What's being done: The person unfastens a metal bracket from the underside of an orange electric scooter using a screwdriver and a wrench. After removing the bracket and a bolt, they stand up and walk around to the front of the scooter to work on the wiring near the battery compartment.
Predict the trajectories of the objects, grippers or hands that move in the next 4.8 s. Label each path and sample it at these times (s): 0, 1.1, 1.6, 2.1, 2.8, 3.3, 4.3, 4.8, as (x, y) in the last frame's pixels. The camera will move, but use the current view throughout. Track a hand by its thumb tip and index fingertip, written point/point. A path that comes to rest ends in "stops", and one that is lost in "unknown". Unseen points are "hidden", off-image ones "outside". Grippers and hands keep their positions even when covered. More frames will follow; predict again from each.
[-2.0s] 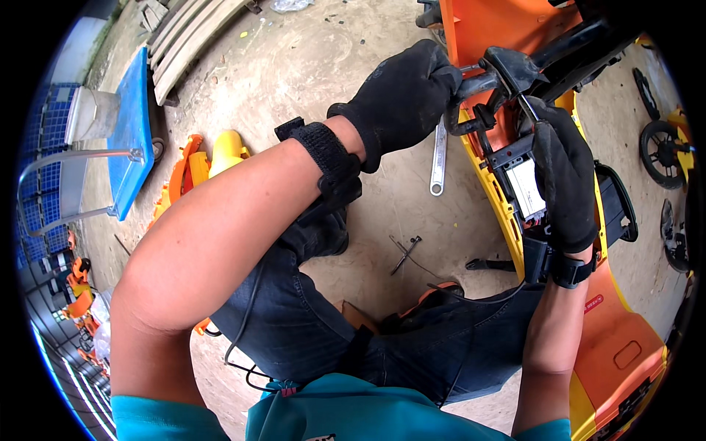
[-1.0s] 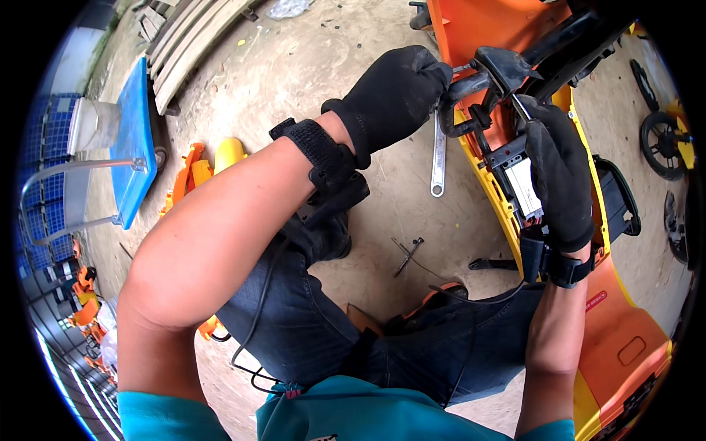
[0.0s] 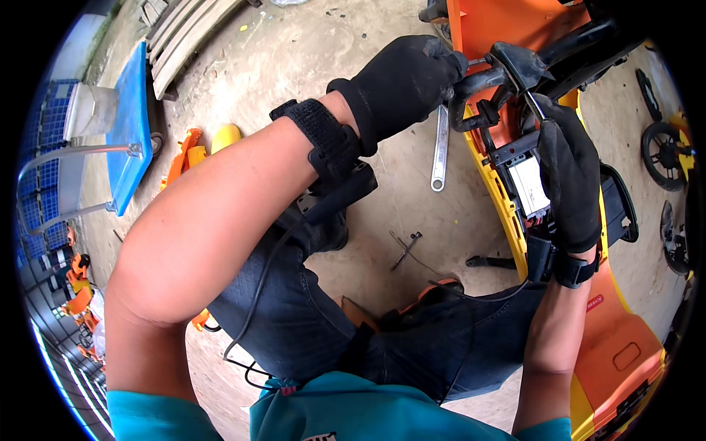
black-handled screwdriver: (467, 64) (466, 65) (461, 63) (452, 57) hidden hidden hidden hidden
left hand: (455, 82)/(459, 75) (452, 99)/(464, 86) (454, 68)/(438, 75) (446, 65)/(434, 65) (433, 59)/(435, 69) (392, 46)/(386, 59) (439, 57)/(433, 68) (421, 48)/(428, 66)
right hand: (549, 126)/(536, 101) (550, 126)/(536, 102) (551, 128)/(531, 114) (544, 124)/(528, 111) (526, 127)/(519, 113) (542, 168)/(538, 138) (543, 155)/(533, 134) (496, 110)/(491, 99)

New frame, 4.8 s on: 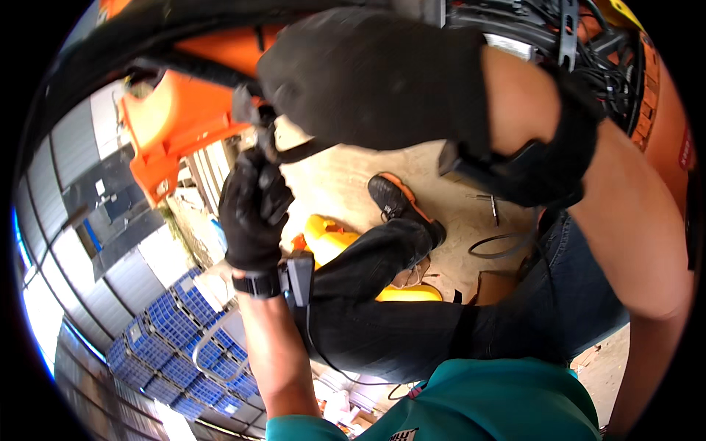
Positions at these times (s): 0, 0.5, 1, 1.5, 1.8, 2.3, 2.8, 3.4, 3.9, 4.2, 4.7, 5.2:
left hand: (244, 177)/(263, 170) (265, 170)/(271, 159) (251, 166)/(277, 159) (257, 167)/(276, 167) (261, 167)/(268, 154) (254, 176)/(260, 164) (271, 185)/(265, 178) (262, 177)/(271, 172) (259, 169)/(274, 156) (259, 165)/(273, 157) (258, 168)/(270, 147) (271, 166)/(280, 151)
right hand: (294, 146)/(288, 139) (271, 125)/(298, 125) (275, 114)/(302, 111) (269, 116)/(304, 119) (307, 109)/(309, 100) (311, 144)/(301, 125) (294, 153)/(291, 134) (295, 122)/(298, 117) (290, 109)/(309, 110) (281, 101)/(310, 109) (289, 107)/(307, 116) (282, 98)/(310, 113)

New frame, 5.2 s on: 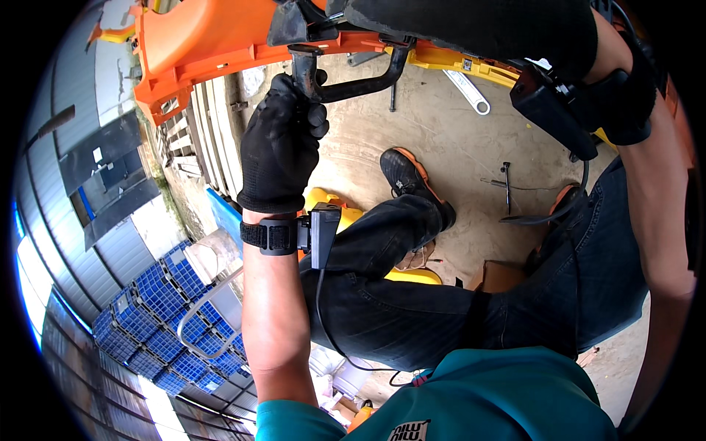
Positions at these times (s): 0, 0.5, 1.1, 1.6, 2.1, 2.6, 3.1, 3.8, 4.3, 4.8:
black U-shaped metal bracket: (349, 89) (349, 89) (350, 95) (372, 131) (363, 156) (342, 146) (356, 128) (368, 125) (372, 153) (476, 155)
black-handled screwdriver: (296, 79) (296, 78) (295, 75) hidden hidden hidden hidden hidden (342, 116) hidden
small silver combination wrench: hidden (340, 18) (339, 17) (343, 15) hidden hidden hidden outside (420, 30) (509, 142)
left hand: (302, 99)/(313, 86) (297, 101)/(304, 86) (284, 93)/(305, 76) (316, 137)/(338, 107) (286, 164)/(307, 152) (258, 139)/(287, 140) (268, 128)/(295, 125) (292, 127)/(315, 117) (327, 141)/(346, 123) (474, 156)/(472, 157)
right hand: outside/(390, 25) outside/(392, 26) outside/(395, 27) outside/(402, 17) (375, 18)/(371, 14) (374, 47)/(377, 41) (390, 31)/(382, 23) outside (500, 4)/(461, 23) (570, 149)/(529, 135)

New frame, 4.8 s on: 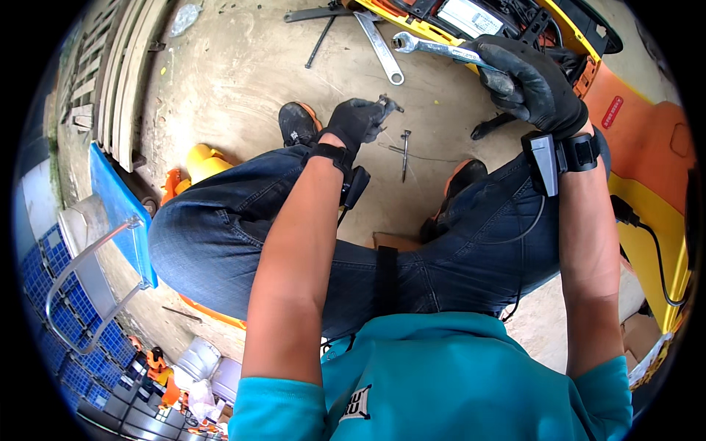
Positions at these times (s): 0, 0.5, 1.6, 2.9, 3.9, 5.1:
black U-shaped metal bracket: (387, 107) (413, 136) (417, 149) stops
small silver combination wrench: (450, 51) (448, 44) (507, 23) (478, 59) (456, 64) (457, 55)
left hand: (386, 106)/(382, 110) (412, 139)/(403, 142) (408, 16)/(416, 41) (401, 43)/(414, 44) (384, 70)/(394, 64) (384, 31)/(395, 45)
right hand: (505, 59)/(468, 50) (492, 74)/(473, 41) (554, 32)/(517, 26) (511, 44)/(484, 58) (497, 55)/(471, 64) (496, 45)/(477, 59)

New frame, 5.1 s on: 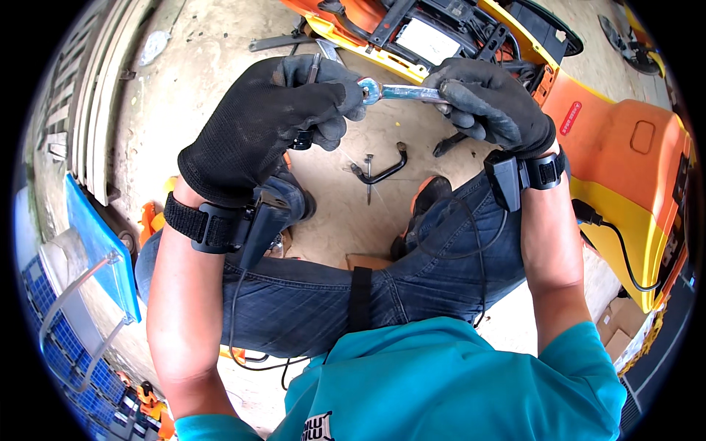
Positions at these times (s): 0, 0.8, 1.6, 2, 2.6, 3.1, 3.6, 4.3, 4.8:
black-handled screwdriver: (311, 84) (375, 31) (464, 58) (465, 61) (362, 49) (316, 74) (316, 78) hidden hidden
small silver combination wrench: (411, 93) (473, 56) (522, 126) (522, 127) (460, 68) (424, 67) (408, 61) (388, 43) (391, 68)
left hand: (342, 83)/(353, 92) (427, 45)/(448, 47) (499, 100)/(506, 86) (499, 97)/(505, 87) (388, 70)/(404, 50) (326, 62)/(359, 44) (334, 72)/(362, 51) (315, 47)/(331, 49) (300, 52)/(312, 48)
right hand: (448, 81)/(432, 93) (457, 70)/(414, 76) (435, 89)/(402, 84) (444, 86)/(398, 81) (437, 57)/(419, 68) (439, 94)/(424, 51) (444, 39)/(424, 59) (428, 64)/(414, 51) (424, 62)/(417, 71)

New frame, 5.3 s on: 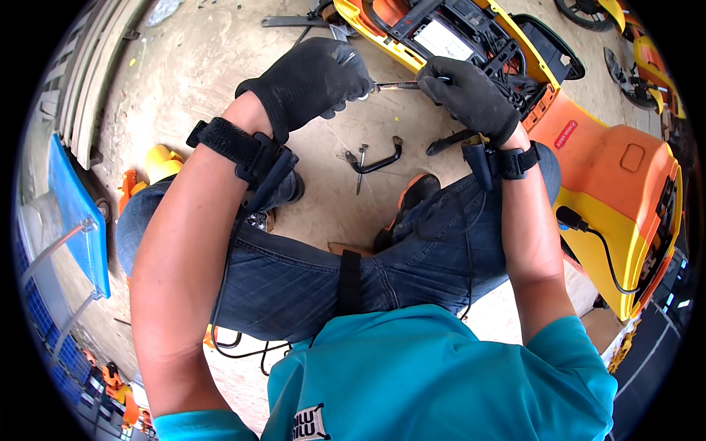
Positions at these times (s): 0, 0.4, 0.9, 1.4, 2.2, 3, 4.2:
black-handled screwdriver: (346, 62) hidden hidden hidden hidden hidden outside
small silver combination wrench: (404, 85) (410, 83) (410, 85) (417, 84) (437, 143) (410, 80) (374, 85)
left hand: (367, 86)/(365, 89) (365, 140)/(358, 141) (367, 144)/(367, 147) (364, 98)/(366, 98) outside outside outside
right hand: (425, 81)/(426, 80) (429, 80)/(430, 80) (428, 83)/(431, 84) (432, 80)/(433, 77) (446, 139)/(445, 136) (419, 92)/(419, 86) (397, 96)/(386, 90)

